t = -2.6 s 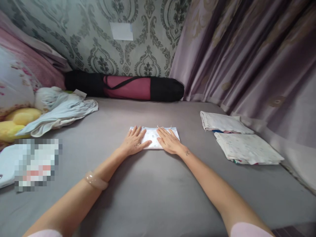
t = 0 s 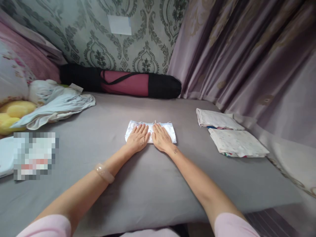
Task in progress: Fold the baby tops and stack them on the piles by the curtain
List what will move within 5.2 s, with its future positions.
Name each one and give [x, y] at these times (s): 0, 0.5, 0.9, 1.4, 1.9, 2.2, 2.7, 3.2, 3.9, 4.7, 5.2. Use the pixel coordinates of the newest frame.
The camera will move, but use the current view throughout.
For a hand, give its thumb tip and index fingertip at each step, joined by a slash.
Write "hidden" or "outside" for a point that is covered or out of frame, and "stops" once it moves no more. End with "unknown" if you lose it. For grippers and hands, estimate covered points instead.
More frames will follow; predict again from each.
white patterned baby top with blue trim: [151, 132] [151, 132] [151, 132] [151, 133] [151, 133] [151, 133] [154, 121] [150, 144] stops
left hand: [149, 133]/[148, 125] [145, 132]/[141, 125] [140, 131]/[134, 123] [136, 127]/[135, 125] [138, 126]/[137, 124] [140, 125]/[137, 123] [133, 119]/[134, 117] [124, 154]/[134, 153] [148, 141]/[148, 132] [139, 141]/[139, 132] [138, 141]/[139, 133]
right hand: [153, 133]/[154, 124] [159, 133]/[161, 125] [164, 132]/[166, 124] [167, 129]/[165, 125] [166, 126]/[164, 124] [166, 126]/[165, 125] [177, 123]/[174, 122] [177, 154]/[168, 155] [151, 142]/[150, 132] [146, 143]/[145, 133] [152, 142]/[154, 132]

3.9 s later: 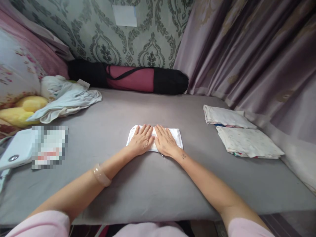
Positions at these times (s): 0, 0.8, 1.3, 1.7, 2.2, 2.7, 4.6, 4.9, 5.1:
white patterned baby top with blue trim: [155, 139] [155, 139] [155, 139] [155, 139] [155, 139] [155, 139] [153, 141] [155, 140] [167, 135]
left hand: [153, 137]/[153, 128] [144, 136]/[144, 128] [143, 137]/[144, 129] [143, 137]/[144, 129] [145, 136]/[146, 128] [163, 139]/[158, 128] unknown
right hand: [156, 138]/[155, 128] [151, 139]/[150, 129] [157, 138]/[159, 128] [164, 138]/[167, 128] [170, 137]/[171, 129] [170, 138]/[169, 129] [175, 140]/[178, 137] [177, 143]/[177, 136] [188, 142]/[191, 135]

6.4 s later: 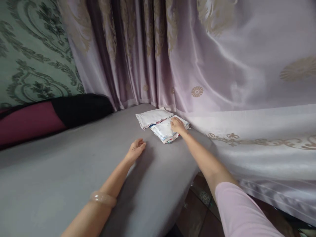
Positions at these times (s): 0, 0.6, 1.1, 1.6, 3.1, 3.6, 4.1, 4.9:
white patterned baby top with blue trim: [169, 128] [161, 130] stops
left hand: [149, 143]/[145, 140] [93, 182]/[97, 175] [79, 188]/[85, 182] [80, 184]/[83, 181] unknown
right hand: [171, 122]/[170, 120] [155, 133]/[157, 125] [156, 135]/[156, 125] [138, 146]/[136, 139] [112, 176]/[111, 166] [112, 176]/[111, 166] [110, 176]/[109, 168] [94, 137]/[99, 138]

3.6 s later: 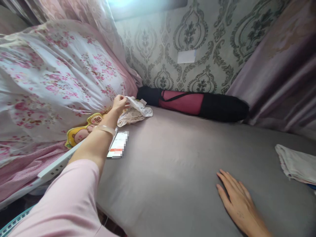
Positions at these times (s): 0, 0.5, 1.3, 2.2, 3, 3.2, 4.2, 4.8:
white long-sleeved baby top with bear print: [138, 107] [165, 114] [213, 147] [213, 165] [219, 166] [222, 168] [222, 166] [226, 163]
left hand: [128, 99]/[126, 99] [168, 87]/[162, 89] [209, 112]/[205, 109] [202, 133]/[195, 119] [216, 141]/[207, 129] [217, 142]/[210, 131] [200, 159]/[204, 158] [206, 146]/[205, 153]
right hand: [219, 187]/[217, 175] [219, 186]/[216, 175] [260, 153]/[252, 153] [214, 147]/[209, 142] [236, 151]/[226, 140] [220, 145]/[215, 137] [233, 140]/[229, 139] [254, 141]/[252, 139]

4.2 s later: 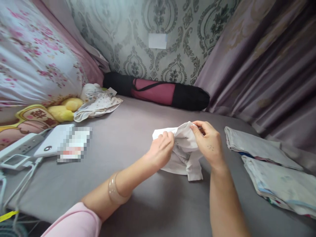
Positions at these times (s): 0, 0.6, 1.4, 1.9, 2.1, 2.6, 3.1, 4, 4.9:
white long-sleeved baby top with bear print: [182, 150] [187, 147] [182, 148] [189, 170] [202, 145] [190, 163] [184, 144] [158, 187] [165, 155]
left hand: [167, 146]/[171, 144] [172, 133]/[171, 140] [171, 120]/[169, 118] [158, 98]/[155, 99] [163, 86]/[160, 94] [172, 100]/[165, 106] [172, 99]/[167, 101] [155, 130]/[145, 136] [159, 122]/[155, 124]
right hand: [193, 125]/[190, 125] [208, 125]/[207, 124] [214, 130]/[209, 127] [235, 106]/[229, 112] [250, 114]/[229, 115] [242, 119]/[222, 119] [227, 110]/[218, 111] [193, 137]/[190, 141] [182, 128]/[182, 128]

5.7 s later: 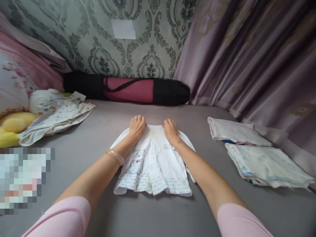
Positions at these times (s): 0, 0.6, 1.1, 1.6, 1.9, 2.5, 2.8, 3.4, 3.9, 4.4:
left hand: [145, 123]/[144, 122] [150, 135]/[146, 126] [155, 130]/[158, 126] [173, 137]/[174, 132] [175, 138]/[175, 131] [181, 142]/[176, 131] [180, 134]/[178, 131] [183, 139]/[180, 132] stops
right hand: [165, 125]/[164, 125] [161, 132]/[163, 125] [191, 153]/[200, 157] [203, 143]/[204, 143] [204, 150]/[208, 151] [214, 150]/[212, 150] [218, 146]/[214, 143] [220, 144]/[216, 142] [182, 140]/[181, 133] [204, 141]/[204, 136]

